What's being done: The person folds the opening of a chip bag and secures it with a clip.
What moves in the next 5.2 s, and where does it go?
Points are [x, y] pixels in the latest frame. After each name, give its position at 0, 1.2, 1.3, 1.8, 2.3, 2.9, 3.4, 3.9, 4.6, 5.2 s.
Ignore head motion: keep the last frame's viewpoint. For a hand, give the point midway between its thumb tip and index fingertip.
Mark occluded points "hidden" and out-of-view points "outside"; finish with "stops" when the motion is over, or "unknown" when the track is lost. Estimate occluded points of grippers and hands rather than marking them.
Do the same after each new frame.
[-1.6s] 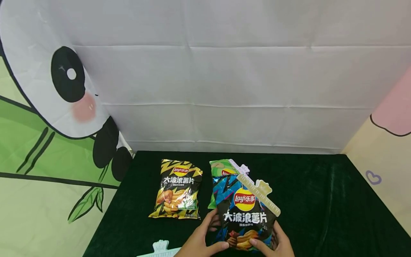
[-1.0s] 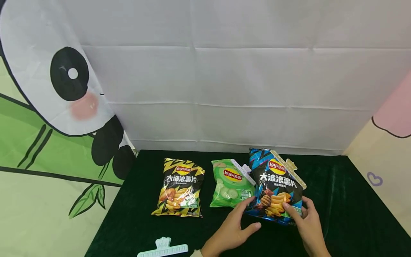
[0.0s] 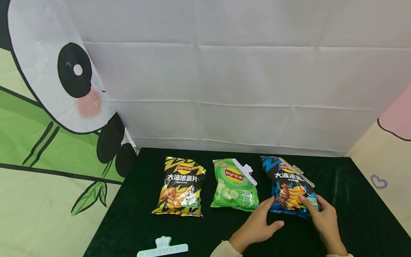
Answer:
yellow and black Lay's chip bag: [181, 186] [181, 186] [181, 186] [181, 186] [181, 187] [180, 187] [177, 184] [200, 188] [227, 218] [232, 227]
left hand: [273, 206] [241, 195] [228, 189] [166, 181] [155, 187] [161, 190] [159, 190] [180, 195] [207, 216] [208, 210]
right hand: [300, 192] [304, 194] [300, 192] [234, 193] [191, 193] [187, 193] [188, 190] [215, 191] [242, 214] [244, 210]

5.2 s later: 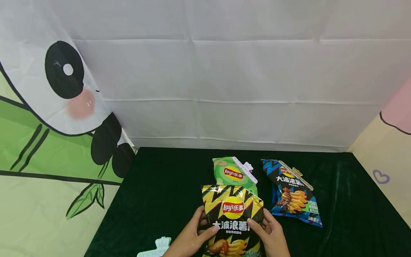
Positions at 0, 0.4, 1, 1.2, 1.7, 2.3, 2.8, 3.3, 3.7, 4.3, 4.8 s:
yellow and black Lay's chip bag: [232, 227] [235, 229] [235, 230] [234, 230] [235, 232] [236, 235] [234, 234] stops
left hand: [208, 210] [219, 188] [235, 192] [235, 193] [232, 194] [234, 198] [229, 197] [227, 197] [208, 192] [154, 247] [156, 242]
right hand: [244, 209] [248, 207] [250, 208] [252, 208] [254, 207] [255, 207] [250, 207] [245, 207] [241, 206] stops

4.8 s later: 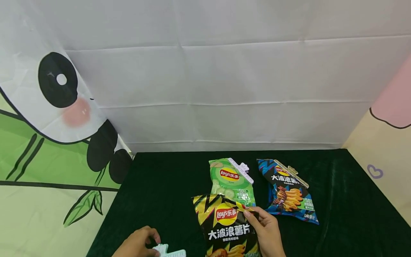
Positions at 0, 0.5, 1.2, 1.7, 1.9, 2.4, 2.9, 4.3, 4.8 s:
yellow and black Lay's chip bag: [228, 233] [228, 233] [224, 233] [218, 235] [216, 236] [214, 237] [212, 239] [206, 240] [206, 239]
mint green bag clip: [164, 253] [163, 220] [203, 188] [210, 195] [210, 195] [215, 201] [214, 204] [208, 208] [208, 207]
left hand: [154, 246] [153, 219] [194, 184] [201, 191] [201, 191] [206, 196] [207, 200] [156, 185] unknown
right hand: [237, 207] [237, 207] [232, 205] [224, 206] [223, 206] [222, 204] [220, 205] [222, 214] [222, 214]

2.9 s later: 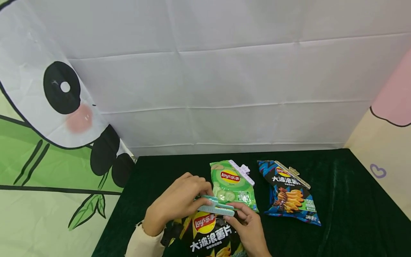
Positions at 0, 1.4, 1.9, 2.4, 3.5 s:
yellow and black Lay's chip bag: [212, 241] [206, 242] [206, 241] [202, 233] [174, 184]
mint green bag clip: [211, 206] [207, 210] [205, 209] [201, 203] [174, 164]
left hand: [206, 202] [156, 187] unknown
right hand: [220, 207] [222, 216] [223, 216] [221, 216] [184, 186]

